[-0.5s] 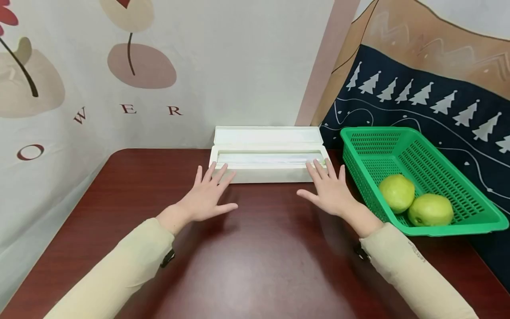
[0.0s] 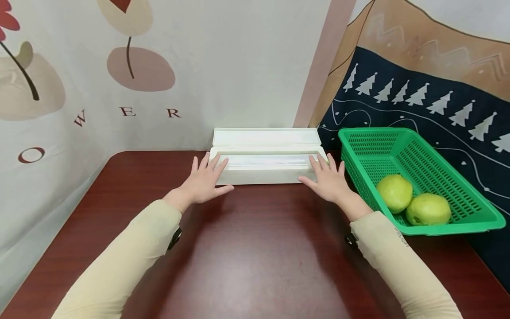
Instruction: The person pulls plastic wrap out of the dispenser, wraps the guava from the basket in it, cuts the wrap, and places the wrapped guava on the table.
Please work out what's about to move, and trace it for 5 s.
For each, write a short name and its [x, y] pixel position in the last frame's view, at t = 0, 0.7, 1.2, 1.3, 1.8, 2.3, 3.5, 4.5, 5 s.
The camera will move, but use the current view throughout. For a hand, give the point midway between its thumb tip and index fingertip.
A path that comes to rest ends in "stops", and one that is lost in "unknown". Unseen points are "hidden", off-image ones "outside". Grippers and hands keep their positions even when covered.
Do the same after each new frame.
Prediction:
clear plastic wrap: [269, 162] [268, 162] [269, 161] [269, 160] [270, 155] [272, 154] [269, 148] [270, 139] [270, 129]
left hand: [223, 173] [214, 168] [214, 162] [214, 158] [215, 153] [217, 150] [209, 138] [199, 118] [195, 103]
right hand: [299, 167] [309, 165] [311, 161] [312, 159] [313, 150] [310, 147] [316, 137] [329, 118] [335, 102]

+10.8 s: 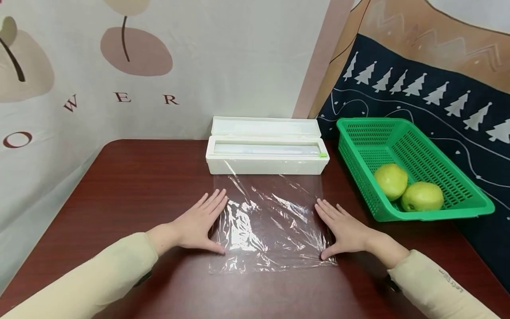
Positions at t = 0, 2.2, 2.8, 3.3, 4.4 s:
large green guava: [422, 198] [421, 192] [423, 186] [426, 176] hidden
right hand: [311, 230] [416, 189] [418, 177] [422, 168] unknown

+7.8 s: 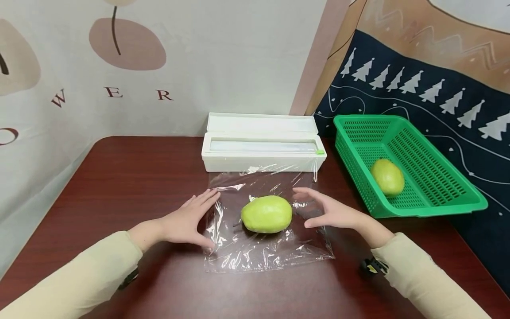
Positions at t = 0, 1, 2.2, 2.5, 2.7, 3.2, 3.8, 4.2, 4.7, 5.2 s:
clear plastic wrap: [267, 221] [267, 219] [267, 210] [266, 205] [267, 204] [266, 200] [266, 197] [264, 197] [264, 195] [263, 191]
large green guava: [267, 214] [267, 214] [267, 214] [267, 214] [267, 214] [267, 212] [266, 208] [266, 206] [265, 202] [264, 197]
left hand: [211, 219] [201, 272] [202, 254] [200, 246] [200, 242] [201, 230] [206, 205] [205, 203] stops
right hand: [291, 207] [320, 259] [325, 243] [326, 237] [327, 231] [325, 219] [313, 197] [307, 197] [302, 200] [296, 202]

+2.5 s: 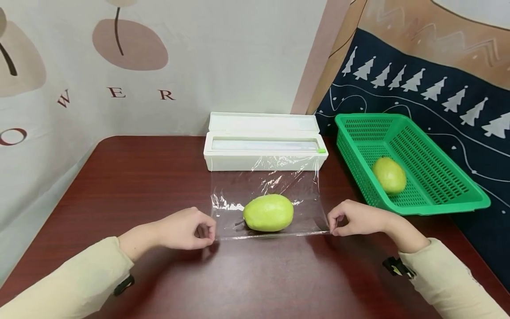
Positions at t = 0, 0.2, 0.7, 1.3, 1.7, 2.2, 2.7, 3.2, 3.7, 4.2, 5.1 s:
clear plastic wrap: [268, 204] [268, 202] [268, 199] [267, 196] [266, 195] [265, 193] [265, 190] [264, 188] [266, 187] stops
large green guava: [269, 213] [269, 213] [269, 210] [268, 207] [268, 205] [267, 200] [266, 196] [265, 193] stops
left hand: [202, 244] [202, 240] [204, 228] [209, 204] [207, 201] [208, 200] [210, 199] [212, 194] [246, 194] [252, 193] [251, 188]
right hand: [328, 235] [329, 229] [327, 217] [315, 195] [309, 196] [303, 199] [297, 201] stops

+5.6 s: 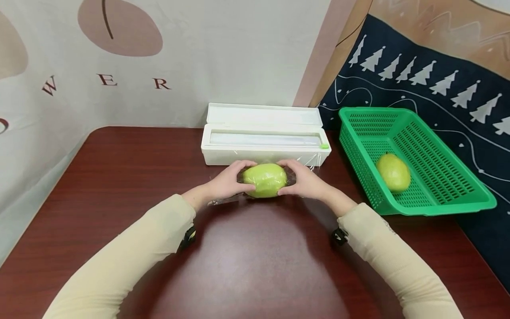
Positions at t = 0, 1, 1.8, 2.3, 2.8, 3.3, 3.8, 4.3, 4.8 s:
left hand: [250, 177] [246, 167] [245, 165] [244, 172] [243, 176] [243, 174] [243, 157] [252, 169] [251, 167]

